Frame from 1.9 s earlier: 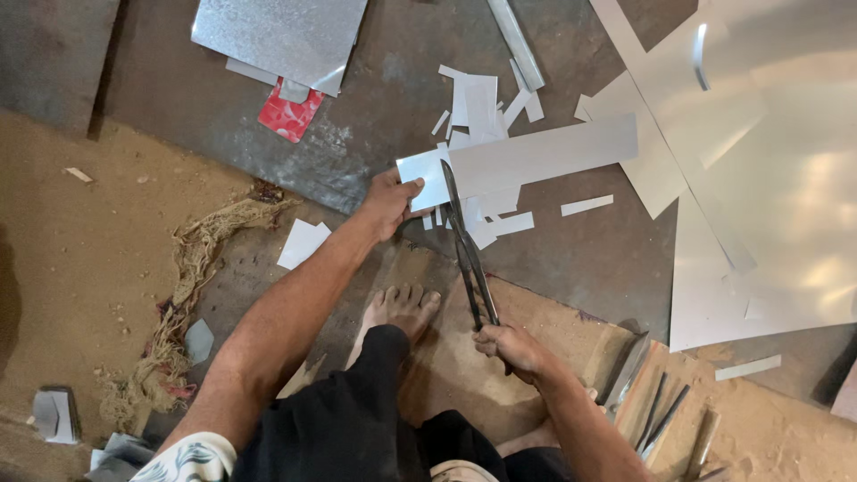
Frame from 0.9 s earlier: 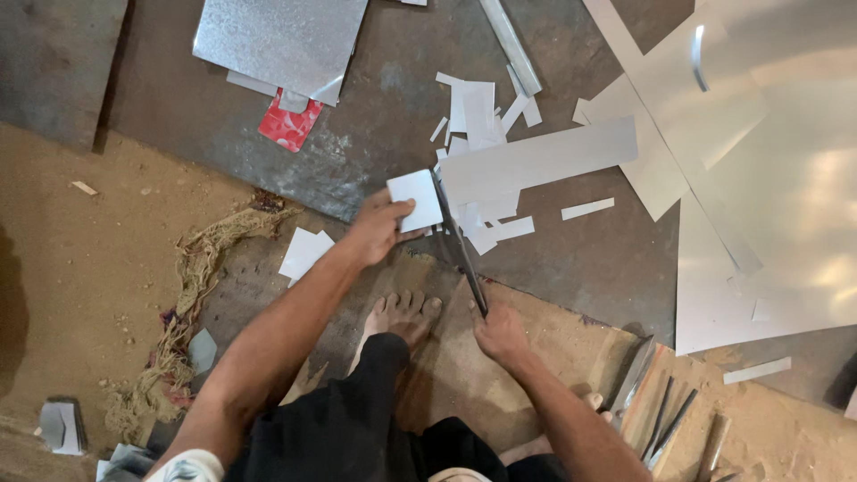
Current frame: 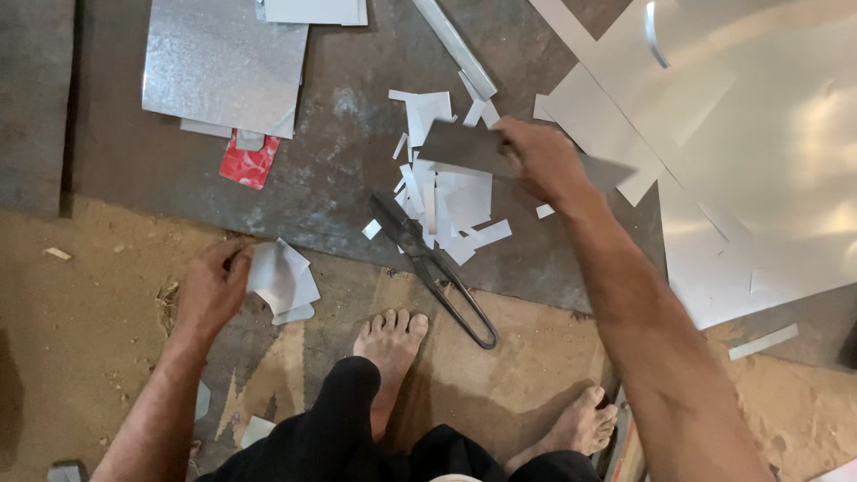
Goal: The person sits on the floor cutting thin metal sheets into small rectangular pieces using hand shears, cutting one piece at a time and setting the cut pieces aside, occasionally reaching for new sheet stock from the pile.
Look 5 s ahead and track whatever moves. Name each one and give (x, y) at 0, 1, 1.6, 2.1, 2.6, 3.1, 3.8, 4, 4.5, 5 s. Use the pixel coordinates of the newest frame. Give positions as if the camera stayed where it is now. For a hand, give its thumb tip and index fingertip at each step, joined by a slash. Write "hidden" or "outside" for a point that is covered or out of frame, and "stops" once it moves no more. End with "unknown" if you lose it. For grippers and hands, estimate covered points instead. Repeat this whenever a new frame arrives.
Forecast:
long black metal shears: (426, 262) (426, 262) (426, 262) (420, 256) (417, 264) (404, 265) (417, 271) (421, 269) (429, 265) (431, 268)
wide silver metal strip: (516, 154) (502, 286) (459, 285) (411, 163) (395, 140) (429, 176) (439, 189) (447, 186) (489, 184) (489, 184)
small silver metal square: (268, 270) (392, 231) (392, 250) (335, 181) (327, 173) (353, 207) (366, 212) (371, 211) (363, 192) (388, 201)
left hand: (251, 249)/(249, 237) (366, 241)/(363, 231) (374, 257)/(368, 252) (337, 191)/(343, 187) (330, 184)/(332, 175) (351, 218)/(356, 210) (363, 221)/(370, 213) (371, 220)/(378, 213) (360, 201)/(355, 195) (384, 199)/(387, 188)
right hand: (502, 156)/(490, 132) (415, 272)/(423, 214) (395, 287)/(414, 235) (454, 330)/(481, 299) (452, 350)/(464, 355) (419, 348)/(420, 342) (432, 335)/(446, 356) (443, 343)/(439, 319) (446, 333)/(458, 350) (461, 339)/(451, 343)

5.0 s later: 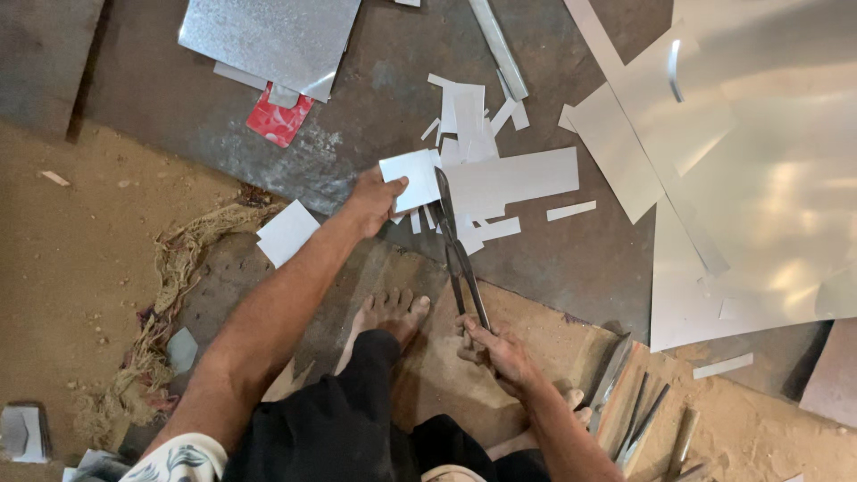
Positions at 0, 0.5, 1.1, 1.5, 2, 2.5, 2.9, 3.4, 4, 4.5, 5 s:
wide silver metal strip: (512, 181) (512, 181) (512, 181) (512, 181) (512, 181) (523, 190) (508, 232) (473, 249) (480, 261) (414, 136) (398, 137)
small silver metal square: (410, 181) (418, 186) (420, 191) (426, 201) (328, 226) (281, 224) (441, 206) (438, 226) (428, 226) (358, 149) (346, 154)
left hand: (407, 178)/(410, 168) (418, 184)/(422, 175) (421, 188)/(424, 179) (427, 197)/(431, 189) (321, 224)/(316, 200) (274, 203)/(270, 201) (416, 203)/(417, 180) (422, 230)/(419, 213) (422, 237)/(424, 238) (361, 163)/(366, 158) (350, 165)/(354, 156)
right hand: (467, 322)/(454, 326) (473, 327)/(459, 317) (461, 315)/(468, 331) (463, 321)/(470, 326) (466, 276)/(482, 264) (503, 188)/(516, 153) (513, 220)/(510, 194) (437, 263)/(478, 216) (433, 267)/(456, 221) (467, 333)/(489, 308) (456, 338)/(455, 337)

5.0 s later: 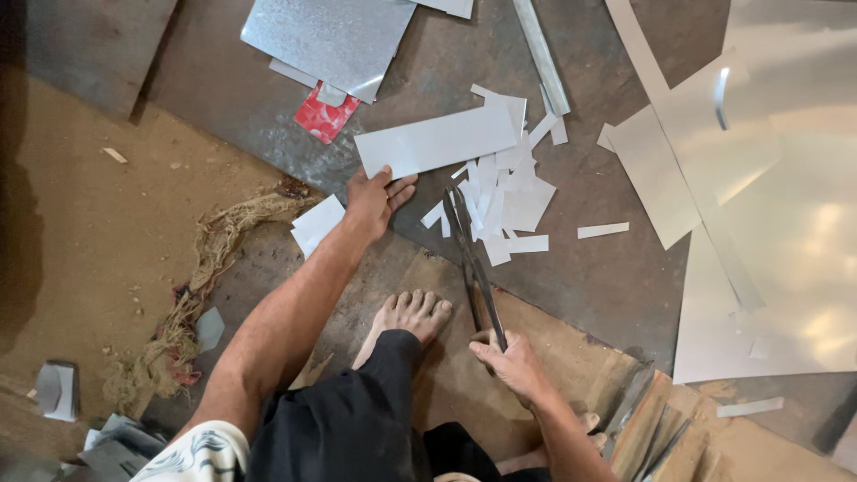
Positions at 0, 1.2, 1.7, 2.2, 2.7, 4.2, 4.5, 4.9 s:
long black metal shears: (470, 261) (468, 262) (474, 259) (485, 259) (489, 255) (535, 259) stops
wide silver metal strip: (437, 142) (479, 182) (517, 193) (517, 193) (517, 193) (516, 195) (544, 179) (514, 247)
small silver metal square: (384, 154) (426, 191) (435, 199) (421, 168) (447, 200) (338, 236) (331, 231) (487, 224)
left hand: (388, 166)/(392, 157) (424, 204)/(433, 199) (429, 210)/(428, 204) (415, 166)/(418, 158) (445, 195)/(450, 188) (327, 223)/(327, 213) (330, 215)/(325, 202) (471, 219)/(472, 179)
right hand: (476, 346)/(474, 345) (469, 332)/(477, 343) (471, 310)/(471, 332) (497, 336)/(488, 345) (490, 340)/(479, 338) (531, 208)/(585, 196) (572, 183)/(586, 171) (536, 212)/(532, 197)

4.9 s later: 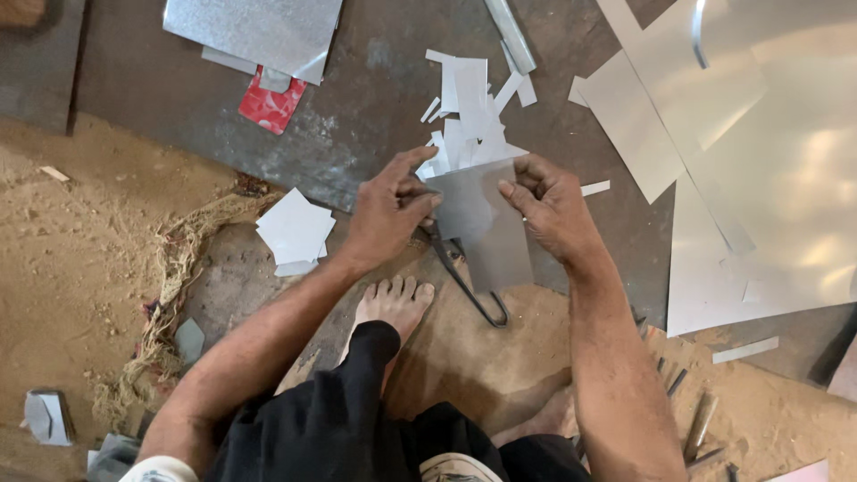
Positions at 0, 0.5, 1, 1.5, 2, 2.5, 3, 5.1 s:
long black metal shears: (453, 264) (453, 264) (453, 264) (433, 242) (438, 247) (436, 248) (445, 246) hidden
wide silver metal strip: (485, 224) (467, 214) (451, 210) (366, 131) (414, 170) (419, 172) (433, 180) (459, 189)
small silver metal square: (451, 204) (444, 197) (422, 199) (336, 147) (385, 180) (390, 182) (400, 189) (383, 164)
left hand: (433, 201)/(430, 157) (428, 201)/(429, 178) (417, 210)/(424, 203) (345, 158)/(346, 155) (388, 192)/(393, 186) (393, 194)/(400, 191) (401, 200)/(408, 197) (377, 159)/(372, 145)
right hand: (501, 186)/(496, 169) (451, 236)/(486, 193) (448, 250)/(474, 199) (471, 312)/(487, 303) (473, 332)/(471, 329) (460, 313)/(461, 311) (466, 316)/(464, 318) unknown

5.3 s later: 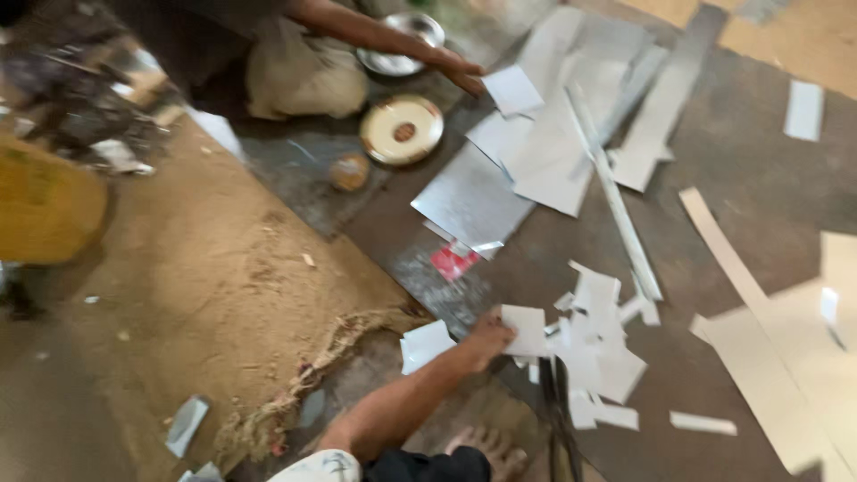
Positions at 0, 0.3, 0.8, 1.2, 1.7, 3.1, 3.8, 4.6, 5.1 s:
long black metal shears: (557, 415) (572, 442) (572, 442) (572, 442) (572, 442) (572, 442) (568, 435) (562, 431) (561, 434)
small silver metal square: (522, 331) (560, 395) (574, 426) (601, 450) (583, 446) (599, 401) (517, 307) (538, 355) (534, 356)
large galvanized metal plate: (474, 198) (474, 198) (474, 198) (507, 207) (614, 238) (618, 261) stops
red patterned sheet piece: (454, 261) (454, 261) (454, 261) (454, 261) (499, 260) (580, 299) stops
left hand: (519, 328)/(524, 315) (547, 389)/(562, 375) (510, 278)/(499, 255) (470, 228)/(449, 207) (566, 276)/(562, 264) (577, 386)/(599, 363) (505, 309)/(509, 302) (523, 353)/(526, 348) (521, 353)/(526, 348)
right hand: (563, 465)/(603, 450) (573, 464)/(622, 424) (564, 450)/(605, 407) (587, 473)/(634, 435) (568, 468)/(615, 427) (598, 436)/(625, 368) outside outside outside

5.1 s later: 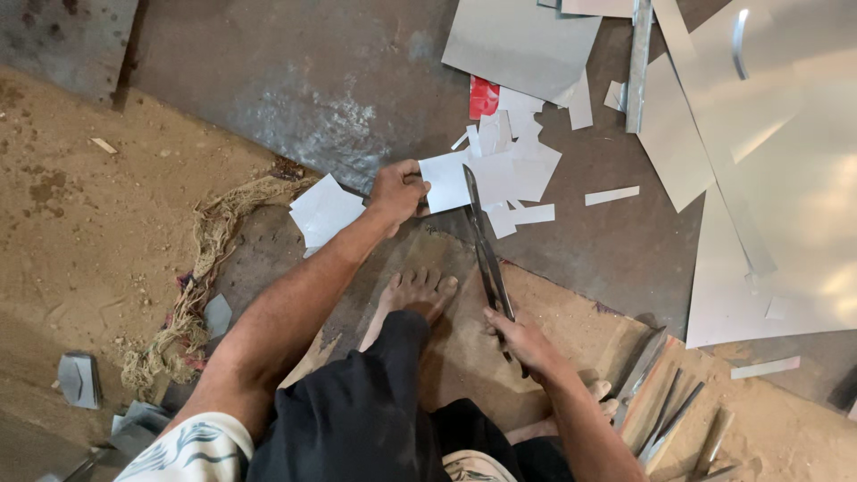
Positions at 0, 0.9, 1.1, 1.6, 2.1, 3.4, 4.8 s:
long black metal shears: (485, 254) (489, 254) (487, 260) (505, 257) (505, 257) (484, 263) (493, 253)
wide silver metal strip: hidden hidden hidden (529, 168) (554, 185) (402, 135) (459, 184)
small silver metal square: (445, 182) (449, 201) (402, 198) (337, 208) (474, 195) (399, 137) (455, 185)
left hand: (430, 184)/(434, 177) (433, 202)/(437, 197) (404, 191)/(412, 184) (354, 241)/(329, 182) (454, 197)/(457, 185) (384, 145)/(378, 116) (440, 187)/(446, 162)
right hand: (489, 314)/(489, 323) (491, 306)/(503, 320) (496, 310)/(524, 297) (513, 187)/(503, 144) (578, 201)/(580, 196) (513, 324)/(526, 308) (505, 332)/(494, 321)

